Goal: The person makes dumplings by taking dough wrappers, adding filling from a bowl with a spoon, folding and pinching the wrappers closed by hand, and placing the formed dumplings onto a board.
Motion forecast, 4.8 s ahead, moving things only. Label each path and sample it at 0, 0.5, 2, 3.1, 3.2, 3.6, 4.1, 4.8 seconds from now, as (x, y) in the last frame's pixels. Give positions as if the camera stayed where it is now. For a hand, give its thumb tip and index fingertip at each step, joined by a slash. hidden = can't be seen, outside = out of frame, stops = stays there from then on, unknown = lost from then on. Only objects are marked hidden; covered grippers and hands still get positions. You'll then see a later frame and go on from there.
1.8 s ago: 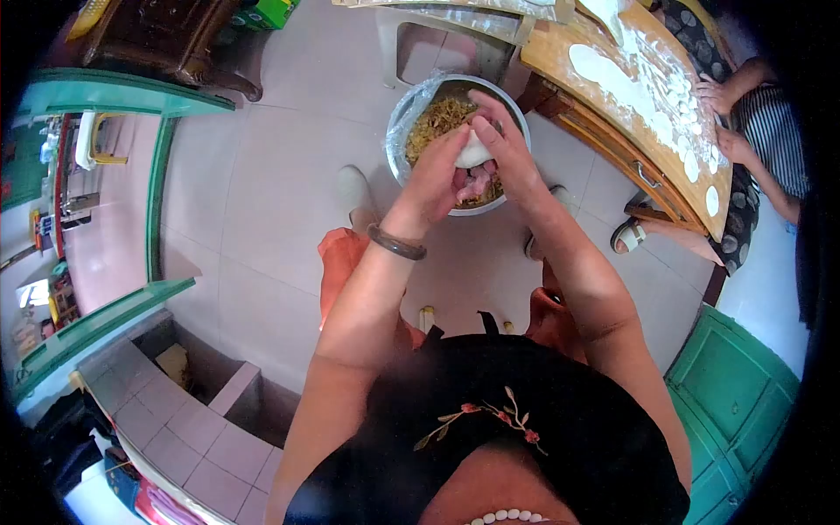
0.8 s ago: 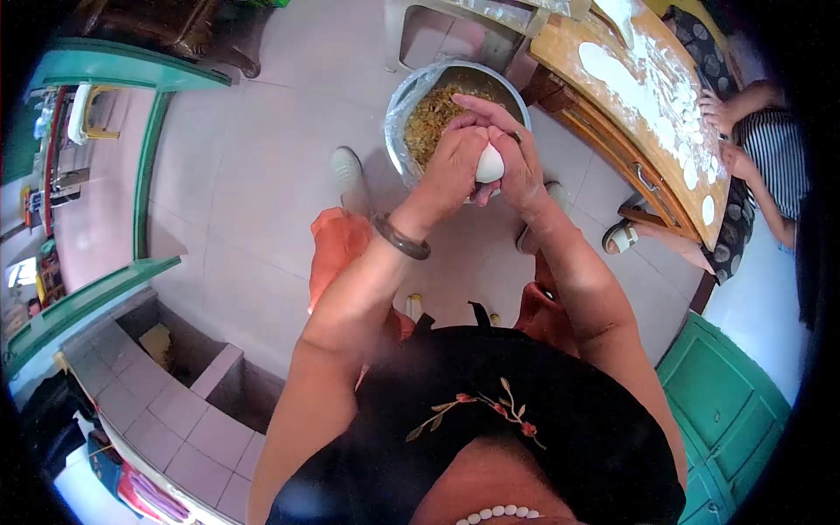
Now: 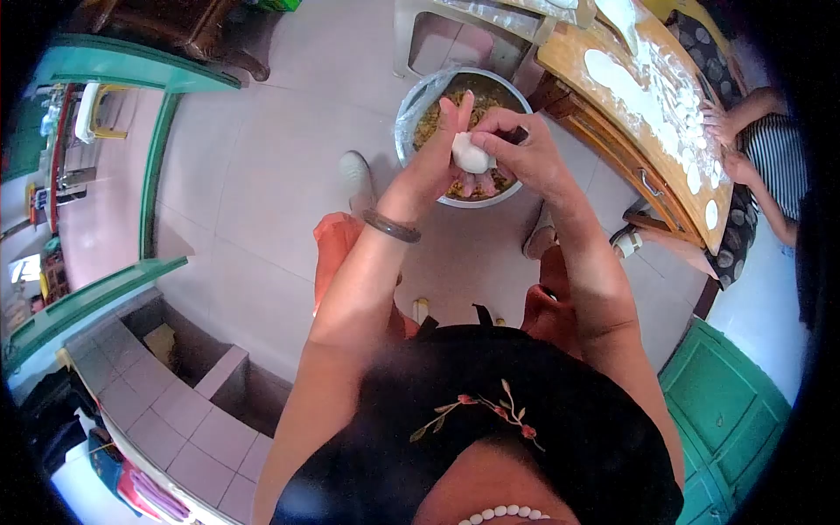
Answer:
white dumpling: (471, 152) (480, 129) (464, 74) outside outside outside outside hidden
white dumpling wrapper: (600, 66) (600, 66) (600, 66) (600, 66) (600, 66) (600, 66) (600, 66) (582, 80)
metal spoon: (516, 135) (527, 132) (542, 148) (549, 149) (548, 145) hidden hidden (538, 164)
left hand: (435, 100)/(472, 101) (444, 94)/(500, 123) (481, 71)/(477, 69) outside outside (624, 94)/(628, 80) (611, 83)/(594, 57) (581, 77)/(576, 56)
right hand: (479, 137)/(478, 144) (495, 125)/(493, 123) (570, 108)/(542, 94) (566, 110)/(536, 107) (569, 113)/(540, 108) (566, 131)/(554, 120) (532, 139)/(530, 125) (531, 162)/(531, 163)

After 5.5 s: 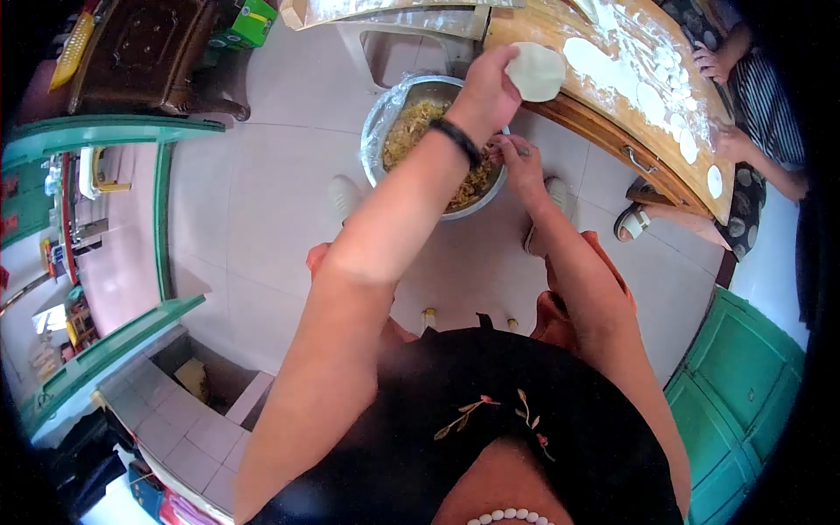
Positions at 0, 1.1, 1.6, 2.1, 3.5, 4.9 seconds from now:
white dumpling wrapper: (534, 72) (383, 139) (361, 140) (364, 139) (362, 140) (394, 129)
metal spoon: (507, 150) (480, 154) (450, 143) (462, 181) (459, 164) (421, 171)
left hand: (517, 47)/(529, 40) (352, 131)/(373, 118) (316, 134)/(346, 118) (342, 124)/(356, 114) (338, 129)/(348, 121) (364, 124)/(388, 109)
right hand: (502, 140)/(493, 143) (507, 140)/(493, 147) (471, 143)/(461, 142) (458, 178)/(453, 177) (472, 154)/(460, 159) (445, 202)/(424, 187)

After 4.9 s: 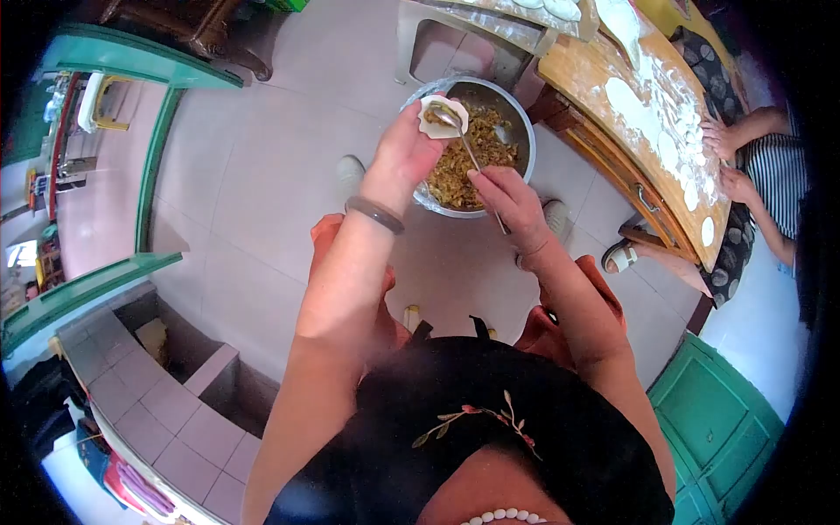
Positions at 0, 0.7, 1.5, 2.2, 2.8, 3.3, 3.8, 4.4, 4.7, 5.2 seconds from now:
white dumpling wrapper: (442, 117) (435, 123) (427, 113) (438, 117) (439, 117) (460, 126) (470, 135) (479, 149) (486, 149) (485, 153)
metal spoon: (472, 160) (467, 161) (484, 160) (502, 145) (532, 176) (497, 174) (497, 184) (521, 162) (527, 154) (532, 152)
left hand: (418, 103)/(444, 95) (418, 98)/(438, 99) (405, 95)/(427, 94) (417, 99)/(441, 92) (418, 100)/(439, 95) (438, 114)/(464, 106) (451, 114)/(473, 115) (479, 131)/(494, 131) (485, 133)/(501, 134) (500, 154)/(481, 113)
right hand: (487, 196)/(475, 176) (490, 206)/(473, 182) (507, 202)/(499, 184) (541, 155)/(524, 148) (542, 154)/(536, 159) (486, 162)/(488, 142) (489, 173)/(484, 154) (491, 151)/(500, 142) (497, 145)/(507, 138) (499, 153)/(499, 139)

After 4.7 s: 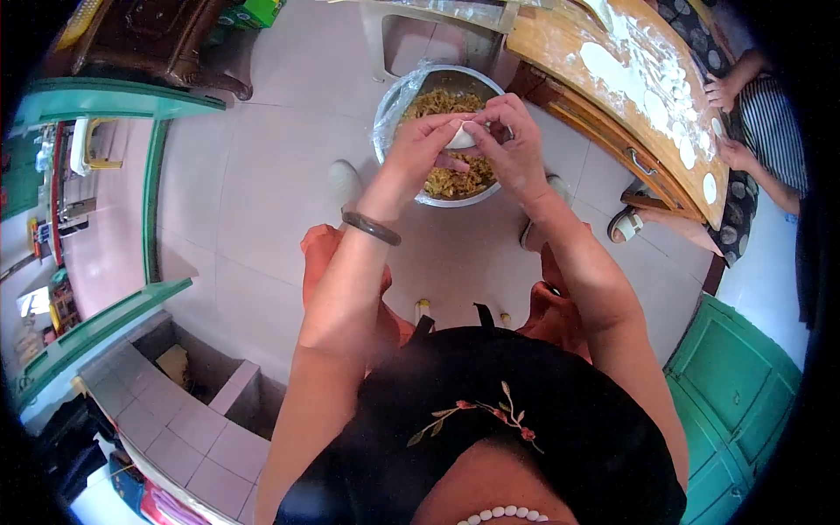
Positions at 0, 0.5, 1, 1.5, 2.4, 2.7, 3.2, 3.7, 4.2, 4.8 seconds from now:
white dumpling wrapper: (459, 135) (459, 140) (467, 136) (481, 146) (465, 121) stops
metal spoon: (503, 134) (507, 131) (524, 131) (512, 129) (516, 146) (520, 136) (532, 130) (538, 122) stops
left hand: (455, 119)/(474, 118) (473, 138)/(451, 100) (487, 148)/(488, 108) (476, 137)/(490, 131) (449, 109)/(465, 94) (451, 111)/(468, 97) (445, 107)/(468, 93) (436, 105)/(465, 92) (443, 105)/(465, 92) (445, 107)/(467, 93)
right hand: (470, 130)/(479, 120) (474, 137)/(471, 123) (484, 127)/(482, 123) (479, 126)/(477, 116) (482, 132)/(484, 120) (482, 130)/(483, 122) (484, 123)/(486, 104) (507, 107)/(502, 80) (486, 109)/(486, 99) (499, 102)/(500, 99)

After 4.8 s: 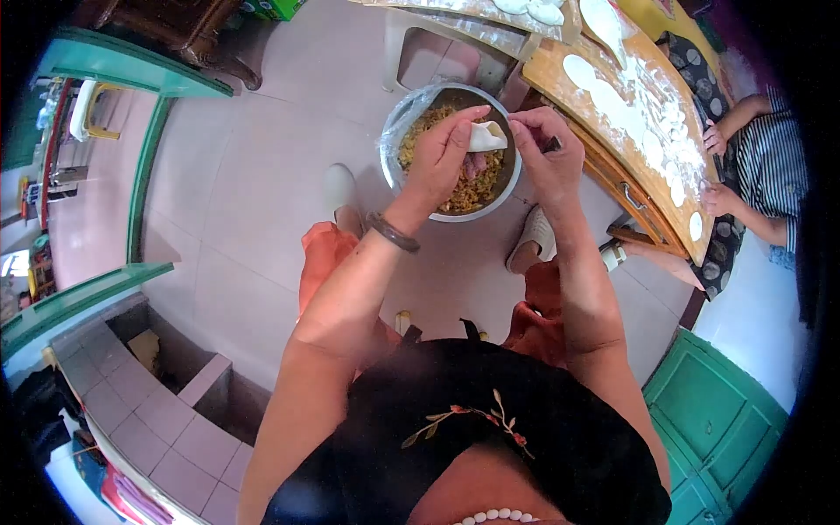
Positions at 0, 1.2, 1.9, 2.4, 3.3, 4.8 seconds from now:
white dumpling wrapper: (486, 136) (477, 136) (488, 145) (487, 153) (489, 159) (478, 162)
metal spoon: (549, 146) (511, 167) (529, 153) (520, 137) (518, 145) (524, 153)
left hand: (467, 123)/(487, 113) (463, 120)/(482, 119) (484, 138)/(499, 125) (472, 131)/(496, 147) (482, 134)/(508, 148) (452, 111)/(477, 109)
right hand: (516, 126)/(517, 124) (490, 145)/(493, 134) (500, 138)/(501, 137) (504, 128)/(503, 117) (496, 137)/(467, 129) (487, 149)/(484, 146)

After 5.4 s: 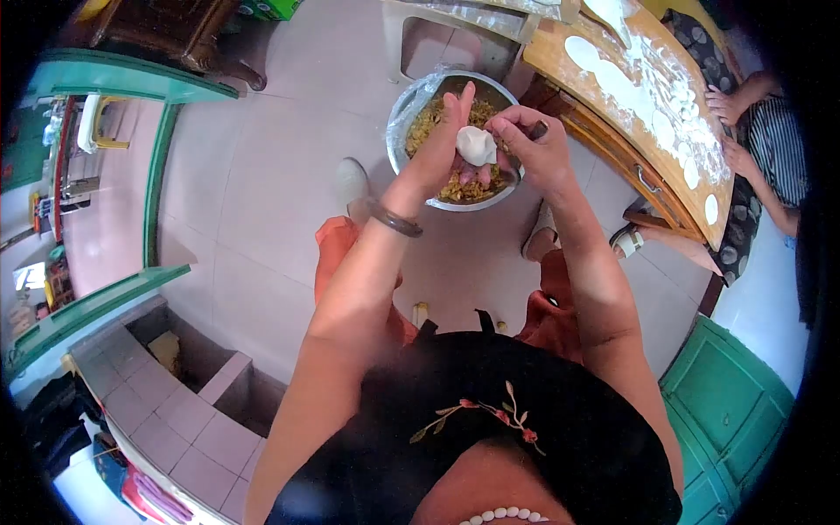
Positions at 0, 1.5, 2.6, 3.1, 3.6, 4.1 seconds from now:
white dumpling wrapper: (476, 146) (453, 118) (478, 141) (449, 107) outside outside
metal spoon: (532, 134) (545, 148) (517, 140) (550, 129) stops
left hand: (443, 93)/(474, 92) (435, 94)/(465, 105) (482, 119)/(498, 119) (461, 99)/(468, 93) outside outside
right hand: (495, 128)/(492, 130) (543, 98)/(522, 97) (497, 128)/(497, 127) (538, 109)/(530, 92) (544, 110)/(528, 103) (542, 111)/(527, 107)

